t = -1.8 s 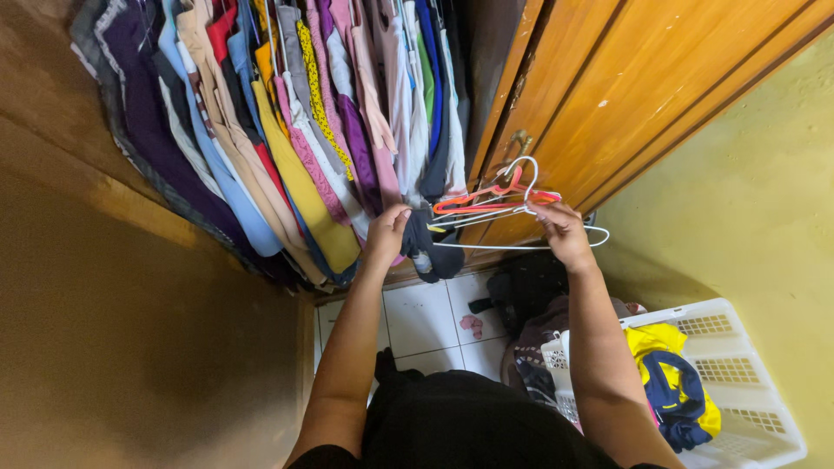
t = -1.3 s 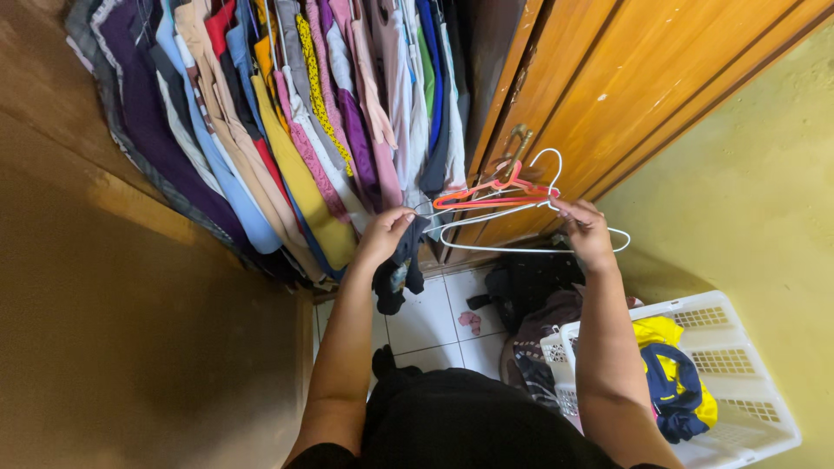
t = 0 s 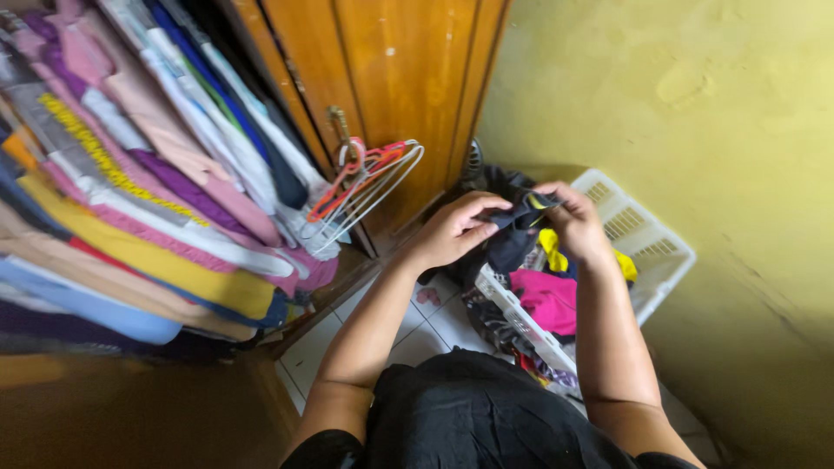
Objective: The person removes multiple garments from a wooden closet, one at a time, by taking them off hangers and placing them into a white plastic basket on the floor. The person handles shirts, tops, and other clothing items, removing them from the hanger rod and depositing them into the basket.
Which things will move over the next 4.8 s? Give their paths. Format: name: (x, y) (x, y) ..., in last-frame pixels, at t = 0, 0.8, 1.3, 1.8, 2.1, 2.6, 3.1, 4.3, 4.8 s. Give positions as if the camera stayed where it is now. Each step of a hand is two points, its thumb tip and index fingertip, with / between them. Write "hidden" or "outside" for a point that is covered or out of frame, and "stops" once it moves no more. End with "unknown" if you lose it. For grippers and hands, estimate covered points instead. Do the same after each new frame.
dark navy garment: (513, 228) (583, 289) (590, 259) stops
peach top: (163, 124) (163, 124) (163, 124) (163, 124) (168, 100) (173, 109) (304, 189) (460, 223) (466, 217)
white wire hanger: hidden hidden hidden hidden hidden (68, 6) (265, 113) (489, 143) (500, 136)
left hand: (496, 228)/(507, 207) (556, 243)/(562, 227) (326, 222)/(321, 202) (157, 167)/(138, 134) (175, 158)/(144, 124) (156, 154)/(133, 125) (71, 158)/(32, 132) (443, 187)/(442, 181) (439, 186)/(440, 166)
right hand: (542, 200)/(530, 193) (581, 244)/(582, 223) (352, 213)/(328, 192) (129, 106)/(106, 79) (136, 82)/(134, 65) (202, 123)/(205, 118) (430, 144)/(422, 140) (469, 204)/(472, 175) (492, 175)/(487, 171)

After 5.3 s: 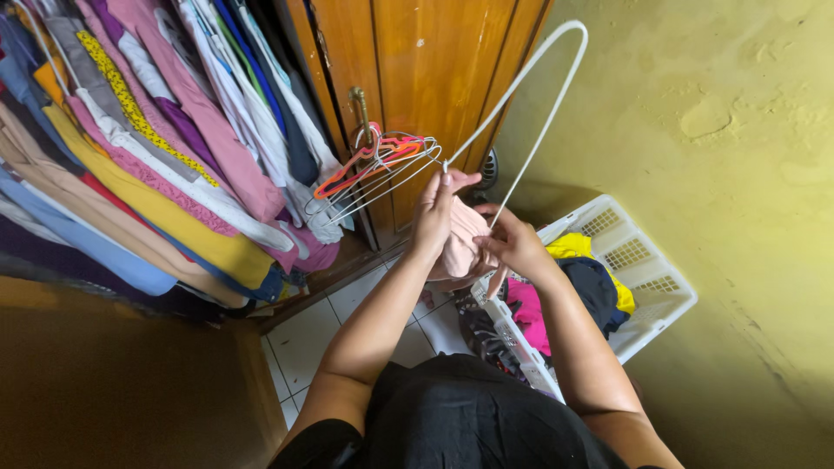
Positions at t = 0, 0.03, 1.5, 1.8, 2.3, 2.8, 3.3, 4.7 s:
peach top: (463, 241) (465, 243) (511, 277) (580, 265) (624, 277) (602, 274) stops
white wire hanger: (502, 143) (499, 138) (496, 130) (553, 140) (511, 214) (417, 204) (381, 190) hidden
pink collared shirt: (215, 130) (215, 130) (215, 130) (215, 130) (215, 130) (215, 130) (215, 130) (217, 93)
left hand: (446, 176)/(462, 180) (443, 173)/(460, 177) (460, 148)/(459, 120) (525, 177)/(540, 162) (511, 205)/(515, 199) (400, 198)/(399, 183) (346, 217)/(342, 190) (151, 138)/(152, 117)
right hand: (481, 243)/(481, 216) (484, 247)/(483, 222) (554, 265)/(554, 261) (669, 248)/(673, 241) (641, 230)/(646, 215) (443, 188)/(428, 176) (406, 169)/(385, 162) (179, 55)/(175, 46)

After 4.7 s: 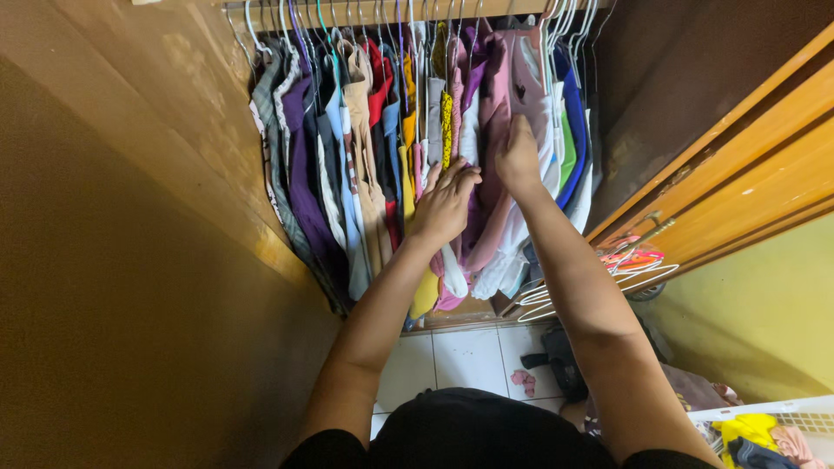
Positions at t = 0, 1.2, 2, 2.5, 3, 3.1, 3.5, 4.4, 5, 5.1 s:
pink collared shirt: (495, 163) (541, 256) (615, 371) (666, 350) (662, 360) (654, 377) (668, 385) (702, 384) (709, 363) (697, 355)
thin metal hanger: (480, 26) (588, 166) (646, 325) (645, 355) hidden hidden hidden (704, 374) (695, 382) (693, 384)
left hand: (462, 191)/(476, 178) (507, 230)/(510, 211) (629, 383)/(636, 366) (688, 398)/(678, 382) (676, 404)/(681, 375) (677, 402)/(671, 385) (696, 404)/(688, 393) (719, 410)/(708, 399) (730, 386)/(724, 384) (737, 390)/(731, 385)
right hand: (508, 134)/(509, 126) (604, 290)/(590, 276) (752, 381)/(740, 370) (689, 393)/(687, 394) (669, 379)/(655, 390) (681, 381)/(665, 388) (678, 378)/(661, 386) (712, 388)/(692, 392) (722, 396)/(728, 376) (689, 389)/(697, 376)

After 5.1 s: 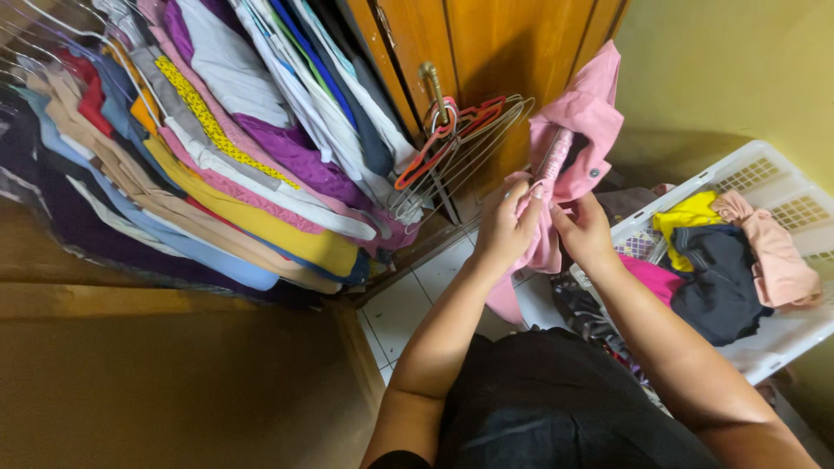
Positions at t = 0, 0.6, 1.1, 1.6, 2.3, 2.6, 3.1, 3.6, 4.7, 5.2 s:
pink collared shirt: (560, 163) (570, 167) (583, 178) (550, 205) (531, 216) (484, 233) (455, 244) (440, 242) (499, 263) (683, 180)
thin metal hanger: (545, 197) (537, 210) (556, 197) (574, 185) (550, 162) (507, 193) (522, 187) (537, 169) (486, 174) hidden
left hand: (542, 191)/(540, 188) (557, 210)/(543, 206) (545, 200)/(540, 190) (538, 203)/(524, 193) (478, 186)/(470, 173) (479, 204)/(476, 176) (442, 218)/(439, 194) (406, 233)/(402, 218) (485, 244)/(502, 222) (595, 221)/(605, 169)
right hand: (551, 202)/(556, 186) (566, 186)/(562, 182) (629, 173)/(646, 146) (635, 156)/(623, 138) (606, 177)/(590, 151) (622, 149)/(628, 123) (531, 168)/(518, 160) (550, 149)/(532, 134) (522, 236)/(505, 223) (780, 171)/(777, 127)

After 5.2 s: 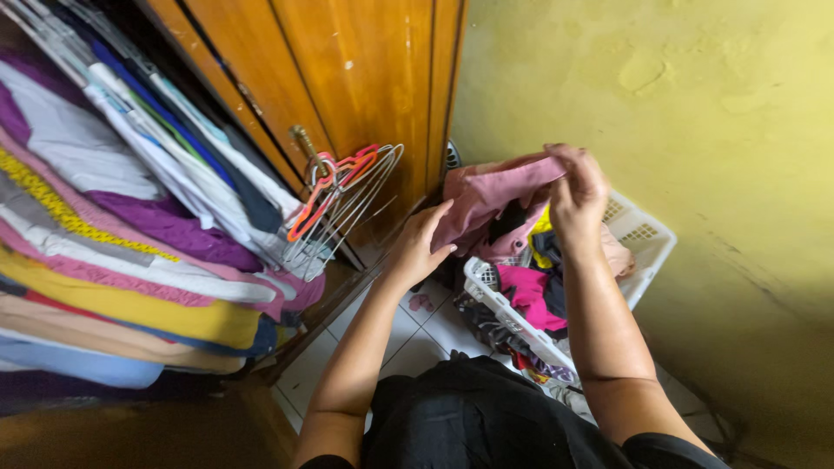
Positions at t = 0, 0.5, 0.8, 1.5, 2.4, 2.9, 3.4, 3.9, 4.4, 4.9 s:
pink collared shirt: (495, 202) (624, 211) (583, 259) (550, 258) stops
purple and white jacket: (111, 176) (111, 176) (111, 176) (111, 176) (113, 176) (112, 178) (138, 199) (265, 247) (367, 267) (456, 244)
notched silver wire hanger: hidden hidden hidden hidden outside outside (54, 90) (223, 144) (376, 203) (476, 211)
left hand: (454, 247)/(448, 201) (533, 254)/(543, 215) (530, 275)/(541, 238) (410, 255)/(401, 214) (130, 248)/(120, 213) (121, 259)/(107, 217) (70, 229)/(17, 204) (136, 242)/(39, 232) (229, 272)/(223, 256) (353, 269)/(365, 257)
right hand: (565, 182)/(549, 150) (692, 173)/(686, 160) (570, 274)/(563, 264) (426, 245)/(409, 230) (92, 171)/(74, 141) (111, 149)/(100, 139) (198, 197)/(182, 184) (370, 202)/(355, 195) (482, 190)/(469, 186) (557, 181)/(544, 173)

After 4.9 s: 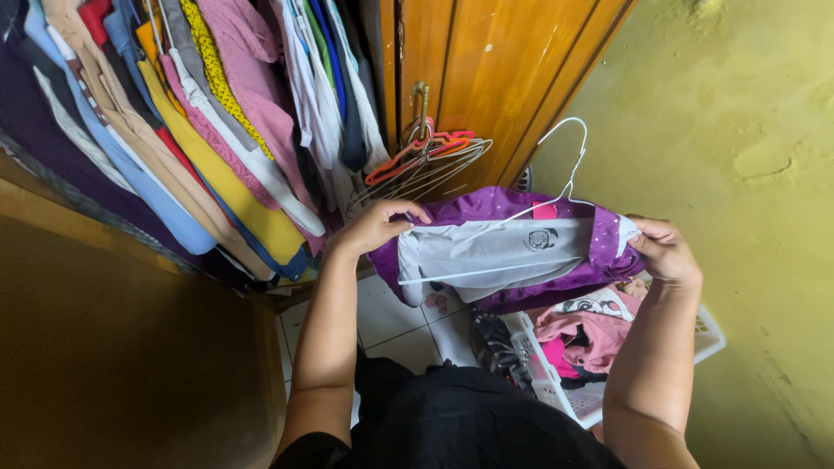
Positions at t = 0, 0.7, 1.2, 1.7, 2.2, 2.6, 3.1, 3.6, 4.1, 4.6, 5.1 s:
purple and white jacket: (508, 250) (507, 258) (497, 258) (627, 278) (736, 273) (637, 319) (624, 303) stops
notched silver wire hanger: (541, 228) (494, 211) (592, 169) (585, 181) (597, 173) (626, 260) (602, 251) (493, 209) (454, 184) (432, 178) (432, 178)
left hand: (412, 228)/(428, 222) (458, 221)/(459, 220) (520, 200)/(528, 206) (531, 185)/(542, 187) (579, 214)/(584, 215) (600, 248)/(610, 238) (578, 247)/(586, 238) (433, 211)/(439, 200) (383, 206)/(386, 188) (354, 188)/(357, 173) (250, 119)/(244, 89)
right hand: (626, 236)/(617, 224) (611, 224)/(602, 218) (507, 261)/(521, 212) (735, 261)/(745, 255) (827, 266)/outside (603, 332)/(609, 314) (626, 265)/(647, 244) (494, 187)/(495, 165) (450, 162)/(451, 143) (385, 173)/(372, 157) (257, 84)/(245, 62)

